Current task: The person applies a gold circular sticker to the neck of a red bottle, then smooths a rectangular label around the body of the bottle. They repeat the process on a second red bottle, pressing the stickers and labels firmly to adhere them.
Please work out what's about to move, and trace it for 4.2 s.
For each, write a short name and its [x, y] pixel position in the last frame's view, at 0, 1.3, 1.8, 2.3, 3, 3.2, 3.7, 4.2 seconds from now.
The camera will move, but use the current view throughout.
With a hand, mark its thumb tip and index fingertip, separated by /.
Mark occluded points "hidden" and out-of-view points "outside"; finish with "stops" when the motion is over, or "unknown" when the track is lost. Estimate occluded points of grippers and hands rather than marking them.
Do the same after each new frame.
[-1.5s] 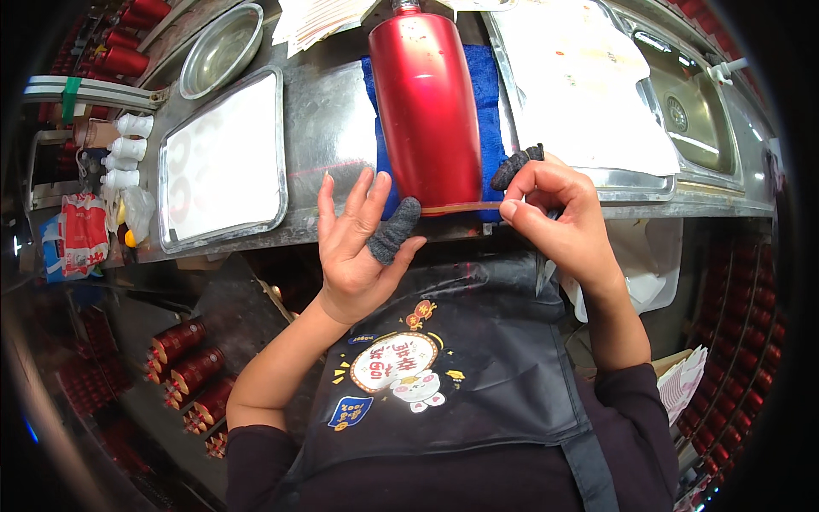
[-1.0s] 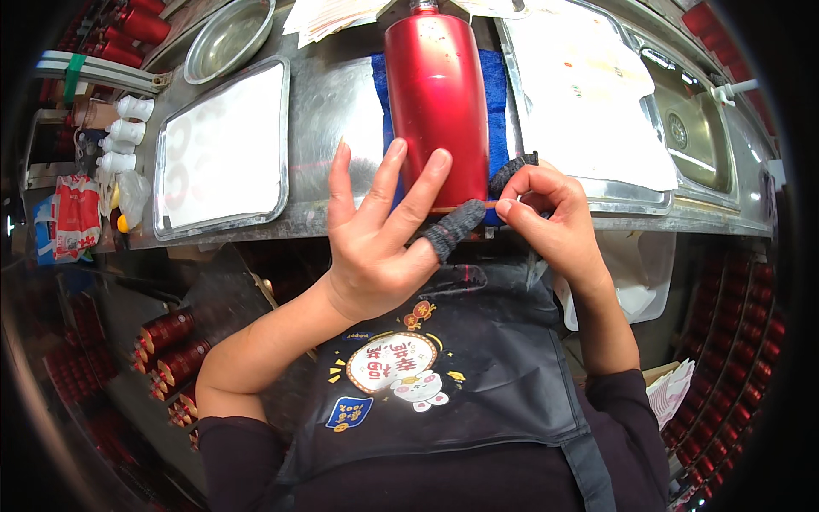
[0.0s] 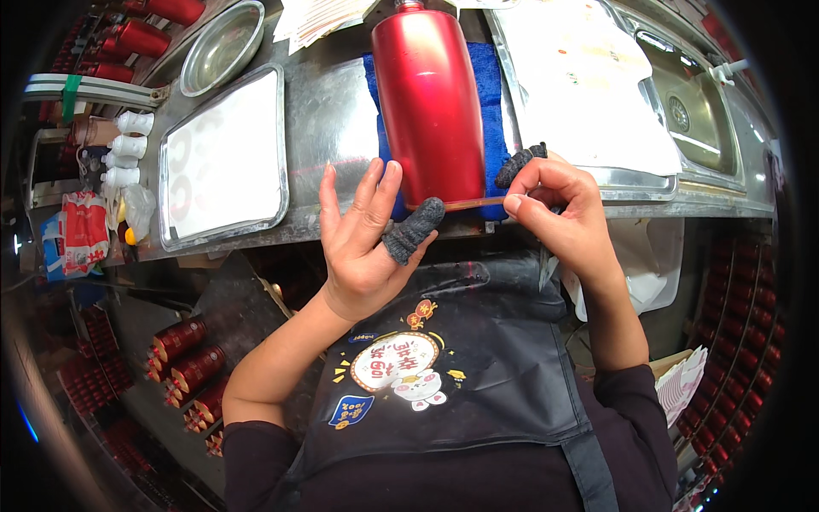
thin gold decal strip: [466, 204] [461, 204] [457, 203] [459, 208] [470, 206] [444, 212] [457, 210] [446, 210]
dark flat scraper: [546, 269] [539, 263] [535, 260] [544, 274] [527, 264] [528, 274] [537, 270] [526, 269]
left hand: [419, 232]/[426, 202] [413, 234]/[421, 204] [432, 223]/[467, 197] [421, 239]/[410, 195] [448, 213]/[450, 183] [432, 226]/[412, 167] [414, 239]/[414, 209] [436, 208]/[419, 155]
right hand: [508, 204]/[517, 208] [501, 201]/[510, 205] [495, 197]/[502, 200] [505, 211]/[513, 212] [487, 206]/[495, 206] [488, 213]/[496, 212] [498, 207]/[505, 211] [485, 211]/[494, 210]

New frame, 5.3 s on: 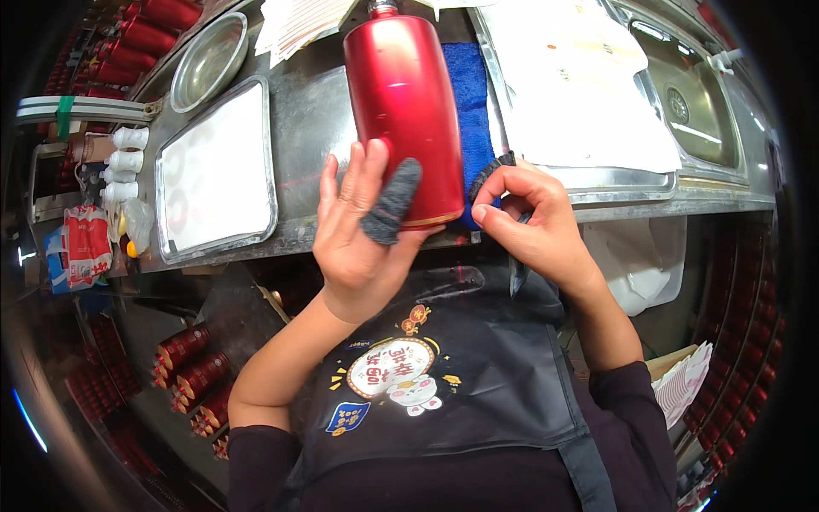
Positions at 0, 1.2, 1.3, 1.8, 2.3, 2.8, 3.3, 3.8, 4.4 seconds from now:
red bottle: [404, 115] [395, 120] [393, 120] [391, 119] [383, 116] [382, 104] [414, 110] [402, 116] [402, 123]
thin gold decal strip: [430, 221] [423, 225] [420, 227] [409, 228] [391, 217] [410, 213] [429, 210] [408, 214] [417, 219]
dark flat scraper: [517, 273] [469, 286] [476, 282] [468, 278] [461, 275] [471, 290] [479, 303] [575, 190] [627, 109]
left hand: [428, 221]/[413, 167] [402, 256]/[394, 221] [397, 260]/[384, 224] [391, 257]/[392, 228] [395, 244]/[416, 215] [405, 216]/[410, 161] [411, 211]/[377, 157] [406, 206]/[385, 149] [421, 218]/[387, 146]
right hand: [479, 213]/[486, 211] [450, 211]/[462, 176] [451, 209]/[460, 179] [418, 219]/[457, 168] [465, 199]/[454, 173] [457, 258]/[438, 239] [474, 250]/[464, 228] [466, 265]/[441, 245] [617, 63]/[630, 58]

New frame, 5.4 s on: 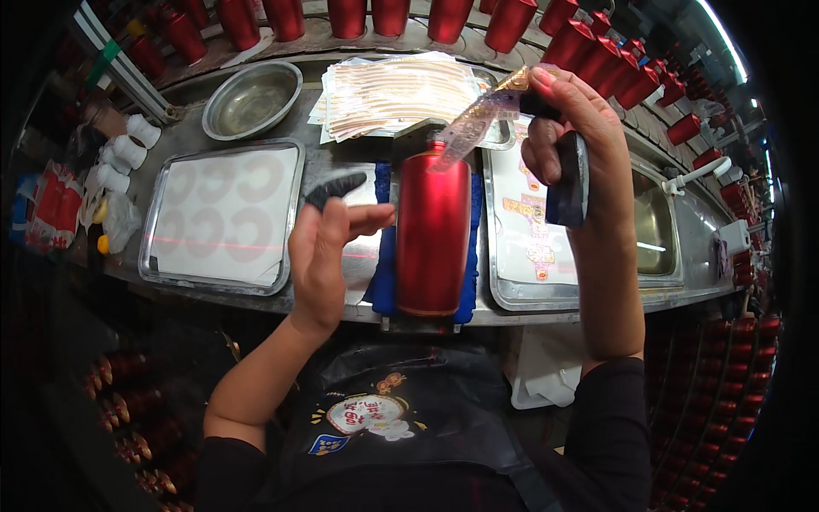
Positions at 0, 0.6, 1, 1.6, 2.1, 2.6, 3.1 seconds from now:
gold patterned decal label: [480, 115] [424, 265] [430, 274] [430, 272] [431, 275] [434, 281] [436, 281]
dark flat scraper: [567, 179] [482, 344] [489, 341] [490, 322] hidden hidden hidden
left hand: [350, 214]/[358, 181] [386, 255]/[363, 224] [386, 269]/[369, 241] [366, 250]/[345, 198] [420, 279]/[418, 210] [425, 314]/[403, 218] [427, 293]/[426, 219]
right hand: [551, 83]/[528, 87] [471, 275]/[473, 274] [474, 279]/[476, 279] [495, 258]/[504, 234] [430, 278]/[435, 204] [459, 263]/[477, 203] [444, 279]/[453, 206]

